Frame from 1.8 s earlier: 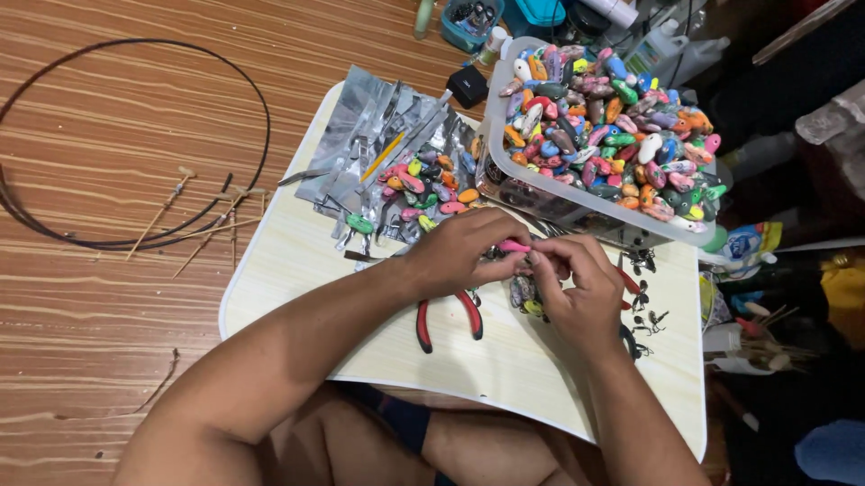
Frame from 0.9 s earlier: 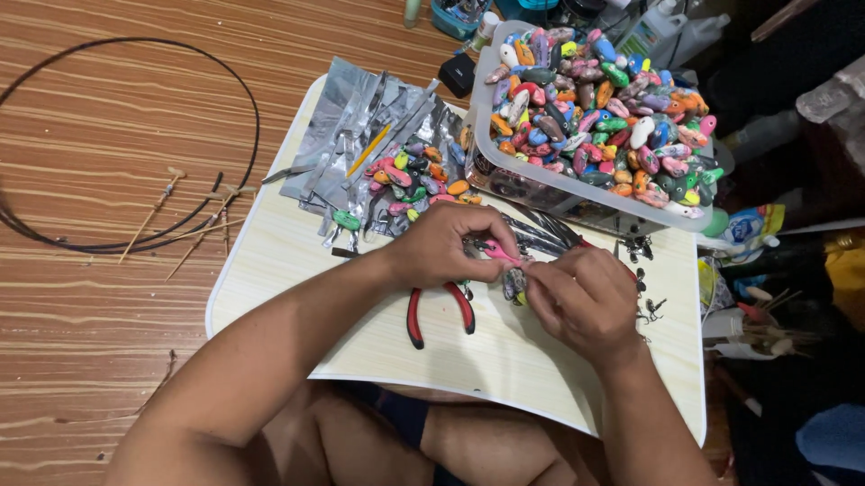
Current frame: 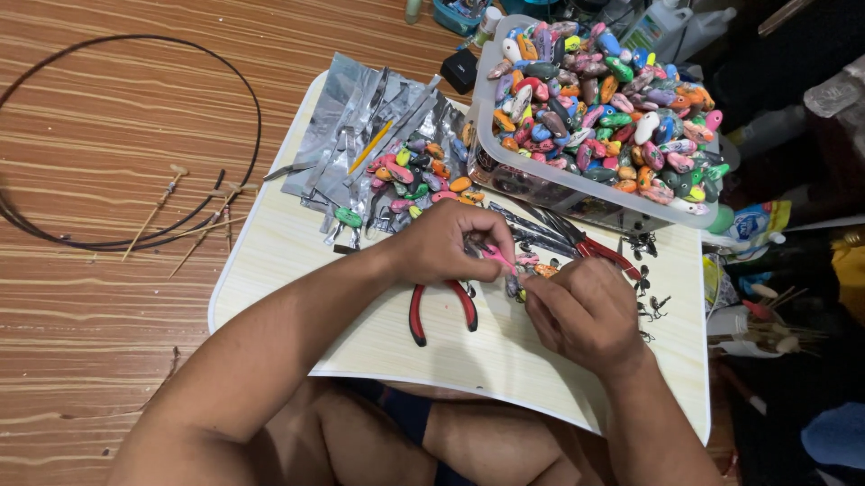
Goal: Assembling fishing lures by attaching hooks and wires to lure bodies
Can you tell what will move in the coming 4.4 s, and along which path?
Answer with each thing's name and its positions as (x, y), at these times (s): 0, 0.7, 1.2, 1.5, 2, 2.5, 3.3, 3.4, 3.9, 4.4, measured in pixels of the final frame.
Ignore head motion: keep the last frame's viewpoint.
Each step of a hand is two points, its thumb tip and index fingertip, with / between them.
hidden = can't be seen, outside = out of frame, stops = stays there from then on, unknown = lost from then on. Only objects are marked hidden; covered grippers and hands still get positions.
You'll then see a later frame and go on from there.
pink fishing lure: (496, 255) (499, 253) (542, 233) (544, 234) (528, 237) (534, 246) (539, 258) (540, 254) stops
left hand: (505, 275)/(510, 264) (505, 267)/(510, 257) (504, 217)/(510, 202) (507, 223)/(511, 209) (503, 237)/(502, 226) (508, 245)/(505, 243) (513, 253)/(510, 260) (517, 255)/(514, 256) (515, 249)/(515, 249) (514, 247)/(513, 246)
right hand: (531, 277)/(534, 283) (541, 269)/(534, 261) (560, 243)/(559, 236) (552, 242)/(557, 228) (540, 245)/(536, 238) (534, 251)/(535, 236) (534, 261)/(532, 249) (535, 257)/(536, 244) (541, 251)/(542, 240) (543, 254)/(540, 236)

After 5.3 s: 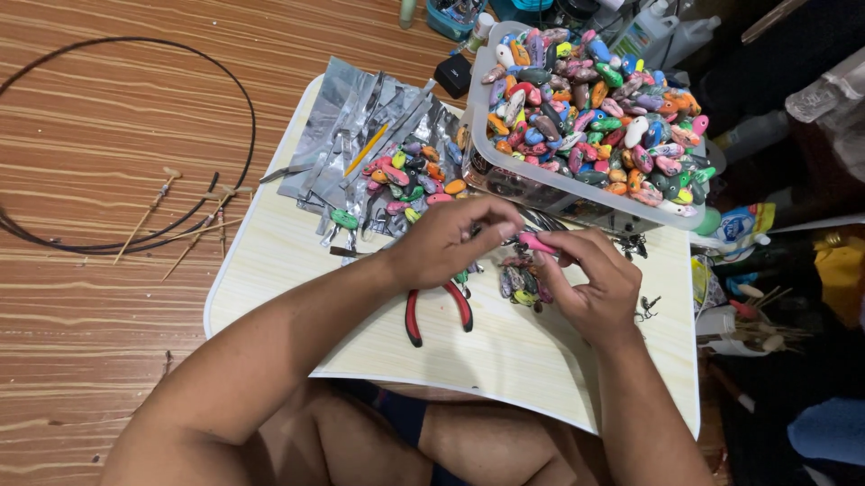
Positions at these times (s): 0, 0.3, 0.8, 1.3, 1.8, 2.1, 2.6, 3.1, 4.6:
pink fishing lure: (535, 242) (533, 244) (536, 237) (537, 244) (521, 255) (518, 257) (513, 257) (516, 252) (524, 240)
left hand: (502, 229)/(521, 223) (507, 239)/(518, 235) (506, 239)/(509, 236) (504, 242)/(515, 223) (517, 259)/(528, 243) (511, 253)/(520, 245) (516, 245)/(515, 241) (515, 245)/(516, 241) (516, 243)/(504, 222)
right hand: (537, 249)/(541, 233) (541, 258)/(546, 236) (571, 240)/(570, 239) (551, 241)/(550, 235) (531, 253)/(532, 242) (533, 249)/(534, 241) (537, 247)/(537, 241) (538, 244)/(537, 241) (550, 233)/(540, 222)

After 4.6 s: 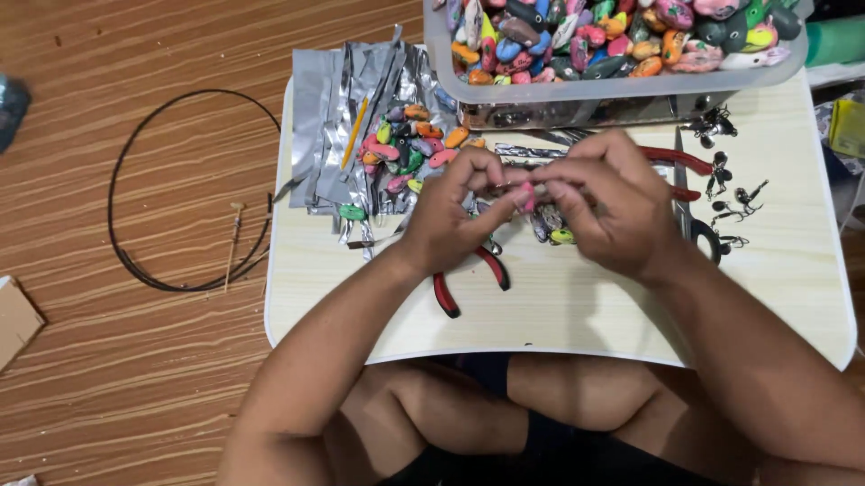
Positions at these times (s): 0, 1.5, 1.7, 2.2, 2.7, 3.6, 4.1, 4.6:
pink fishing lure: (527, 197) (521, 219) (515, 217) (523, 209) stops
left hand: (517, 202)/(500, 182) (512, 207)/(519, 197) (510, 205)/(513, 199) (514, 208)/(537, 186) (519, 218)/(533, 193) (511, 207)/(530, 187) (519, 225)/(528, 193) (510, 213)/(519, 181)
right hand: (557, 182)/(544, 173) (536, 229)/(530, 215) (531, 230)/(529, 210) (545, 225)/(549, 203) (549, 223)/(551, 202) (549, 223)/(554, 189) (548, 227)/(552, 199) (537, 229)/(555, 206)

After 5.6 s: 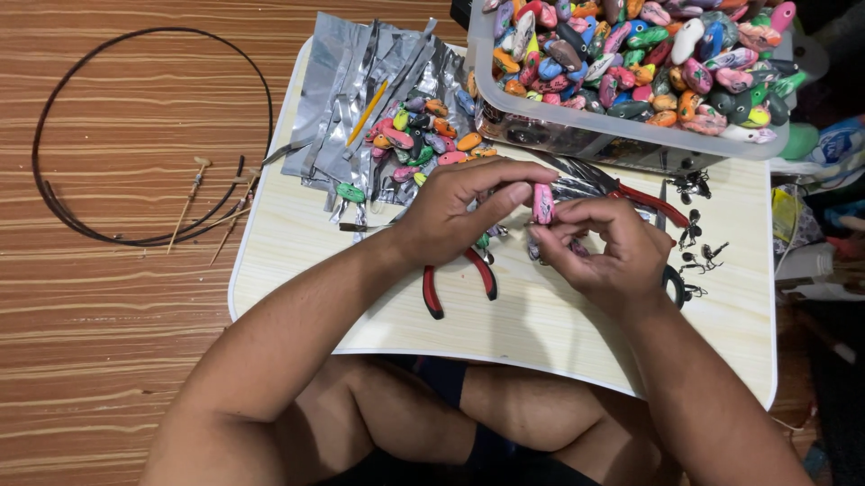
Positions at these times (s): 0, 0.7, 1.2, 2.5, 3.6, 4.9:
pink fishing lure: (543, 204) (538, 201) (529, 192) (523, 193) (516, 195) (496, 166)
red-handled long-nose pliers: (612, 188) (612, 188) (620, 194) (658, 174) (587, 228) (569, 204)
left hand: (519, 190)/(549, 176) (505, 178)/(544, 173) (532, 232)/(539, 168) (526, 220)/(538, 174) (521, 231)/(522, 202) (505, 193)/(502, 174)
right hand: (542, 225)/(573, 214) (539, 226)/(566, 216) (635, 240)/(647, 196) (654, 218)/(628, 195) (604, 246)/(590, 224) (565, 216)/(577, 207)

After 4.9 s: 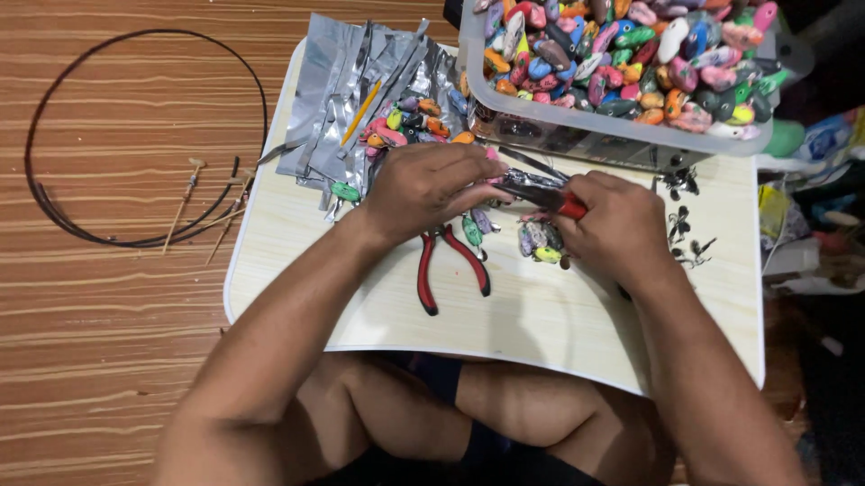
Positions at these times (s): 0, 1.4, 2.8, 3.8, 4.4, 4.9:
pink fishing lure: (492, 165) (527, 201) stops
red-handled long-nose pliers: (564, 203) (598, 188) stops
left hand: (501, 191)/(497, 172) (528, 213)/(537, 188) (532, 212)/(544, 184) (528, 221)/(522, 200) (528, 217)/(524, 199) (527, 214)/(526, 195)
right hand: (560, 214)/(571, 205) (589, 194)/(599, 171) (545, 223)/(554, 194) (543, 221)/(549, 204) stops

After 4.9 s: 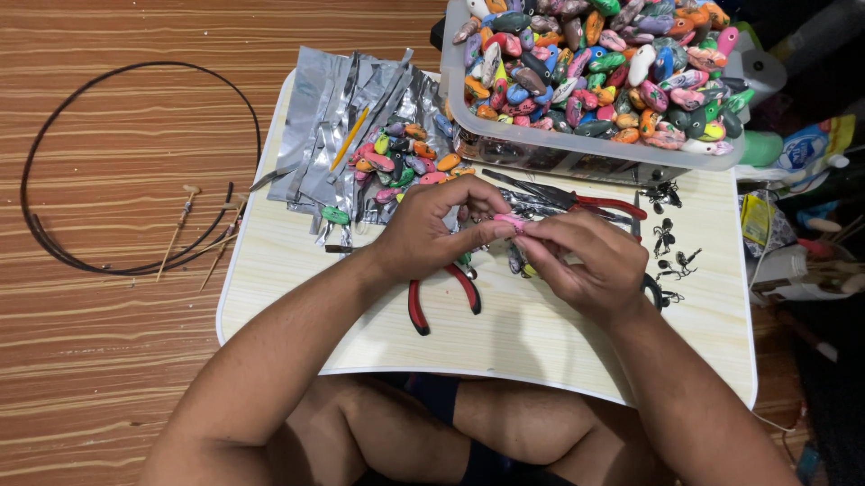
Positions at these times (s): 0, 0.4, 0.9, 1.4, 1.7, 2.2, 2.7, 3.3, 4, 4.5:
left hand: (507, 231)/(505, 214) (505, 230)/(502, 209) (504, 227)/(510, 205) (499, 225)/(520, 197) (497, 219)/(518, 197) (500, 221)/(517, 201) (509, 231)/(515, 200) (511, 231)/(527, 208) (513, 232)/(523, 200) (511, 231)/(519, 204)
right hand: (525, 235)/(529, 226) (524, 236)/(530, 209) (524, 241)/(539, 221) (514, 242)/(539, 240) (517, 240)/(540, 237) (521, 239)/(543, 233) (533, 233)/(542, 207) (546, 235)/(546, 211) (540, 236)/(550, 213) (532, 238)/(551, 220)

